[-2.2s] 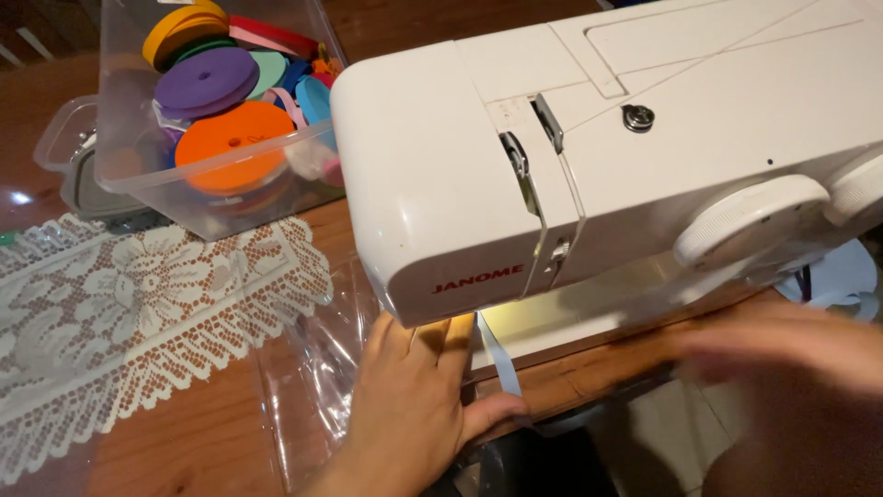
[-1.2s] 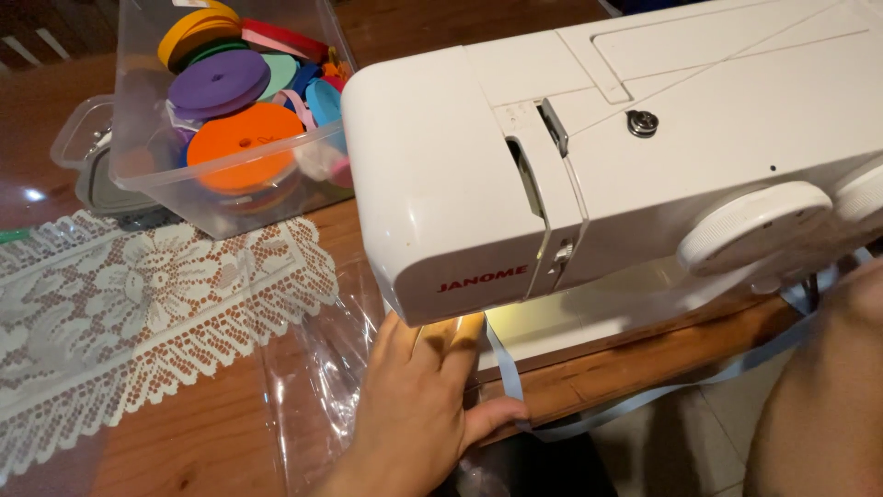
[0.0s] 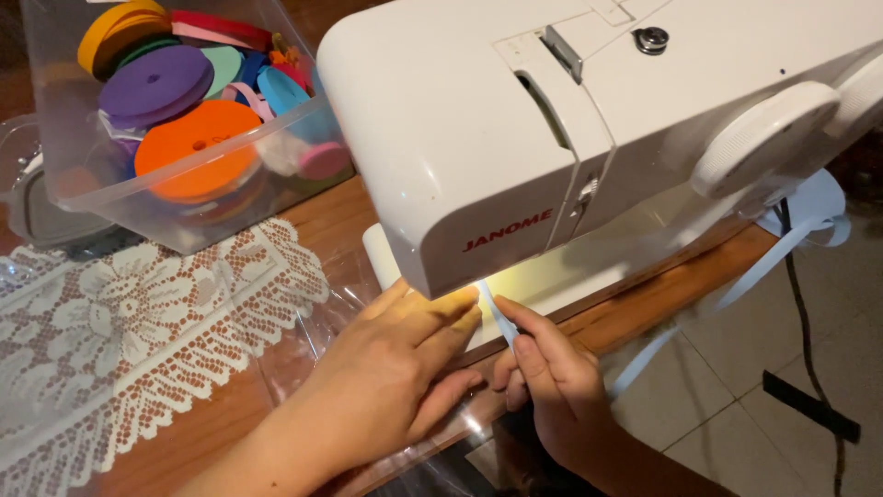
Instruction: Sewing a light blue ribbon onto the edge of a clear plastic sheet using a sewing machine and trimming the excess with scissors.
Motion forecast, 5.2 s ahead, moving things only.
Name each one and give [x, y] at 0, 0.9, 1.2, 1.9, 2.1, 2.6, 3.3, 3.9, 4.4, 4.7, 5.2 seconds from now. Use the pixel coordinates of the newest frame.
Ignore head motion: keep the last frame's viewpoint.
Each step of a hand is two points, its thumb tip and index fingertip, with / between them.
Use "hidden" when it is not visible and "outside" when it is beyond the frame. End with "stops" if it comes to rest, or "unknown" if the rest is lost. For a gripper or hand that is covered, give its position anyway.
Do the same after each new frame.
light blue ribbon: [646, 359] [674, 357] [664, 351] [676, 347] [675, 343] [678, 346] [640, 348] [659, 347] [667, 354] [659, 344] [661, 341]
clear plastic sheet: [331, 366] [339, 366] [337, 363] [334, 358] [336, 352] [328, 354] [328, 350] [332, 353] [332, 351] [318, 352] [307, 354]
left hand: [480, 372]/[481, 315] [511, 405]/[481, 327] [512, 405]/[481, 329] [504, 396]/[474, 323] [509, 393]/[476, 312] [492, 370]/[469, 303] [502, 397]/[481, 301] [516, 414]/[490, 311] [518, 408]/[495, 296] [504, 395]/[470, 308] [473, 366]/[460, 302]
right hand: [523, 340]/[501, 300] [523, 377]/[496, 314] [525, 371]/[499, 311] [530, 365]/[491, 298] [528, 357]/[490, 289] [510, 352]/[502, 338] [512, 351]/[492, 296] [509, 374]/[503, 308] [522, 357]/[497, 304] [515, 360]/[493, 306] [516, 344]/[498, 315]

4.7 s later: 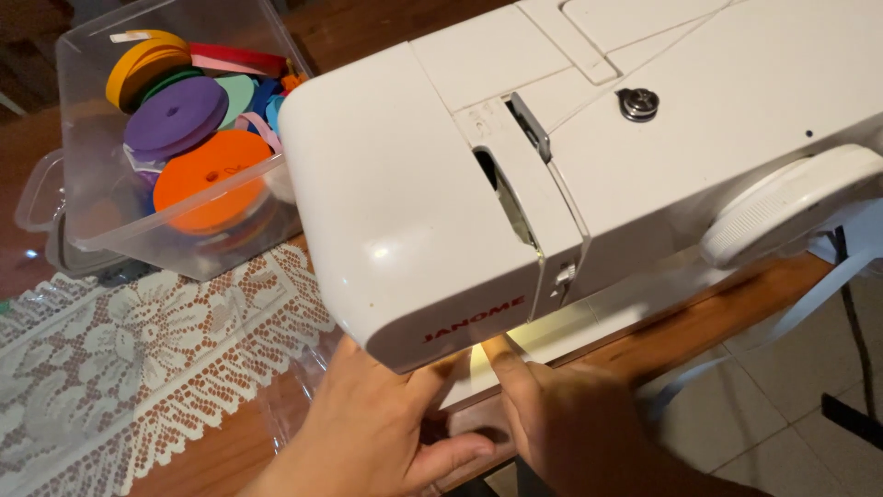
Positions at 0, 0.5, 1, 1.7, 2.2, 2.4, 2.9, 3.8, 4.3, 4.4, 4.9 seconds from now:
light blue ribbon: [676, 387] [678, 383] [682, 395] [664, 370] [678, 370] [691, 380] [688, 373] [679, 370] [674, 365] [672, 362] [684, 364]
clear plastic sheet: [310, 389] [302, 389] [324, 376] [321, 374] [321, 374] [313, 374] [301, 374] [333, 378] [327, 377] [324, 376] [316, 383]
left hand: [493, 447]/[463, 348] [468, 408]/[456, 338] [478, 425]/[465, 357] [490, 451]/[469, 354] [495, 464]/[473, 350] [485, 446]/[462, 358] [469, 409]/[449, 344] [462, 398]/[473, 350] [502, 462]/[481, 343] [499, 466]/[483, 338] [471, 420]/[479, 343]
right hand: [519, 395]/[495, 337] [521, 377]/[502, 346] [525, 367]/[509, 326] [507, 405]/[500, 336] [515, 398]/[497, 335] [518, 390]/[496, 340] [521, 376]/[506, 352] [519, 379]/[501, 331] [520, 386]/[505, 335] [521, 397]/[506, 341] [510, 383]/[493, 342]

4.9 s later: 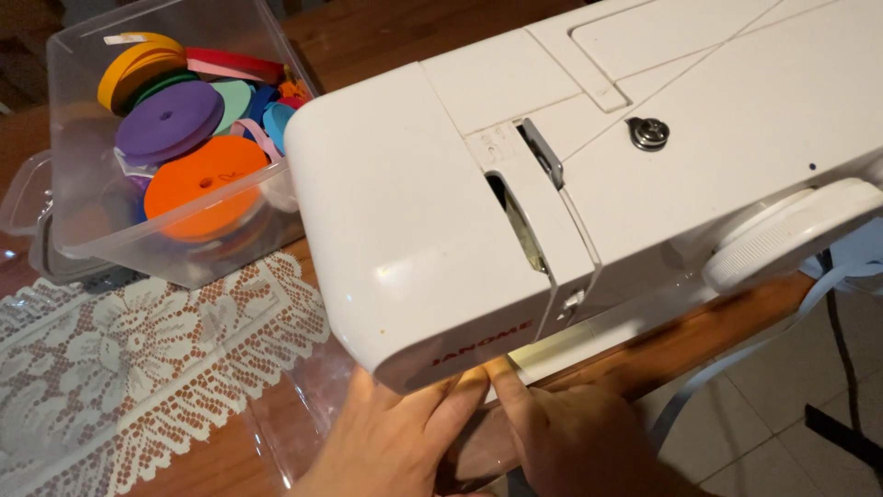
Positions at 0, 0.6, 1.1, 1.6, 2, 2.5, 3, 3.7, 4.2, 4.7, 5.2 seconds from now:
light blue ribbon: [693, 387] [690, 383] [688, 379] [693, 380] [692, 378] [691, 374] [708, 379] [700, 375] [697, 374] [697, 376] [711, 378]
clear plastic sheet: [317, 403] [309, 405] [308, 401] [323, 389] [316, 392] [309, 397] [300, 396] [328, 391] [329, 394] [329, 395] [321, 400]
left hand: [476, 442]/[486, 362] [497, 485]/[483, 353] [461, 447]/[478, 353] [453, 434]/[474, 357] [454, 434]/[475, 361] [464, 436]/[472, 367] [491, 491]/[455, 371] [467, 461]/[471, 373] [445, 458]/[464, 375] [468, 475]/[472, 386] [468, 430]/[482, 371]
right hand: [516, 402]/[499, 360] [526, 401]/[507, 372] [519, 394]/[526, 404] [512, 401]/[502, 346] [511, 419]/[498, 359] [513, 400]/[495, 361] [517, 405]/[501, 360] [522, 398]/[504, 340] [520, 397]/[495, 341] [519, 407]/[491, 346] [506, 423]/[499, 360]

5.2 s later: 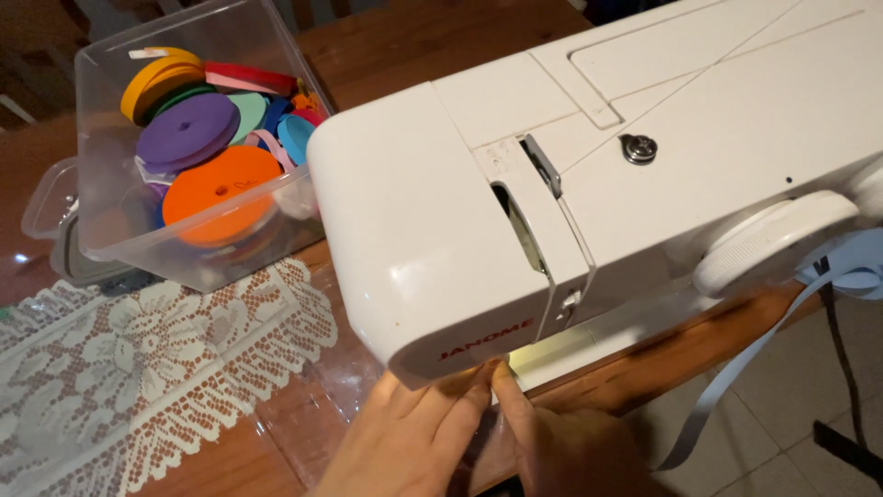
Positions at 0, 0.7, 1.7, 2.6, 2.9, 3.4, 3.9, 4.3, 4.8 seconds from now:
light blue ribbon: [717, 387] [719, 383] [701, 378] [726, 377] [736, 378] [718, 377] [704, 371] [700, 375] [695, 374]
clear plastic sheet: [334, 403] [331, 400] [325, 388] [325, 395] [321, 396] [316, 396] [307, 395] [317, 381] [317, 383]
left hand: [478, 435]/[491, 377] [468, 439]/[485, 365] [502, 458]/[479, 369] [476, 440]/[498, 379] [476, 430]/[501, 384] [488, 447]/[503, 366] [500, 456]/[467, 383] stops
right hand: [514, 430]/[508, 367] [526, 422]/[501, 366] [523, 403]/[522, 358] [523, 418]/[511, 362] [528, 426]/[506, 358] [516, 419]/[502, 364] [514, 410]/[513, 396] [521, 399]/[523, 360] [519, 422]/[520, 366]

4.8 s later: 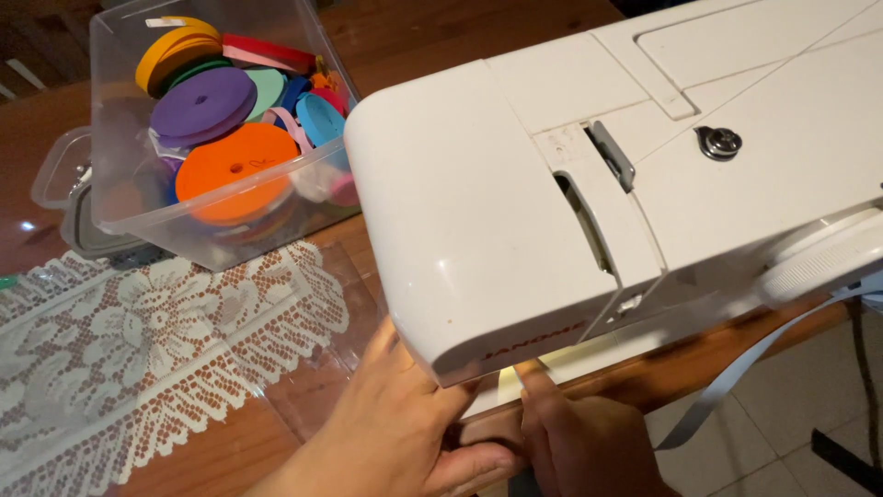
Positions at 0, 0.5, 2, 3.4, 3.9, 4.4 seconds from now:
light blue ribbon: [720, 387] [721, 387] [722, 384] [735, 379] [634, 394] [634, 394]
clear plastic sheet: [324, 373] [324, 376] [317, 378] [303, 378] [308, 363] [307, 360]
left hand: [515, 459]/[481, 379] [522, 470]/[501, 362] [505, 438]/[490, 352] [444, 363]/[452, 356] [501, 461]/[492, 354] [494, 468]/[500, 325]
right hand: [526, 421]/[530, 364] [524, 415]/[524, 369] [516, 412]/[526, 396] [533, 404]/[523, 390] [761, 335]/[832, 305] [776, 320]/[794, 307]

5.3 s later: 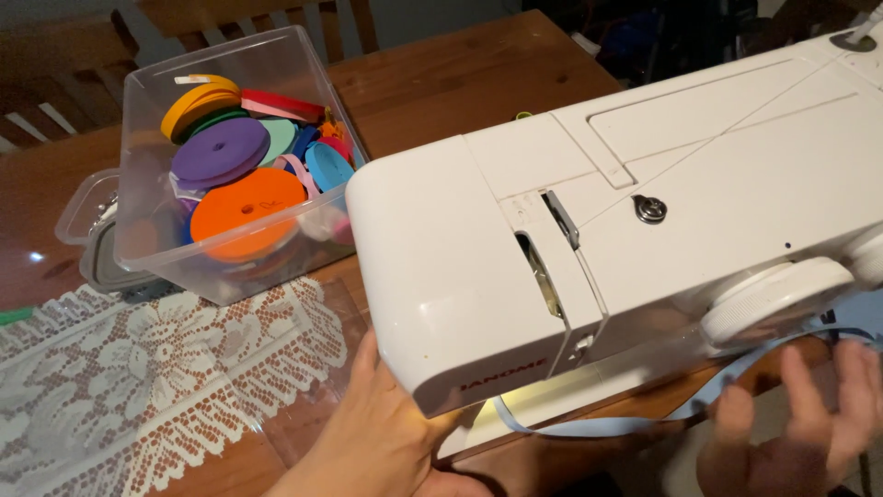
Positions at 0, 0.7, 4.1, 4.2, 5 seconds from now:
light blue ribbon: [621, 425] [602, 413] [564, 418] [564, 418] [611, 432]
clear plastic sheet: [317, 393] [357, 422] [343, 450] [343, 450] [362, 450]
left hand: outside/[490, 370] [407, 274]/[420, 249] unknown
right hand: [741, 385]/[781, 355] [565, 252]/[570, 251] unknown

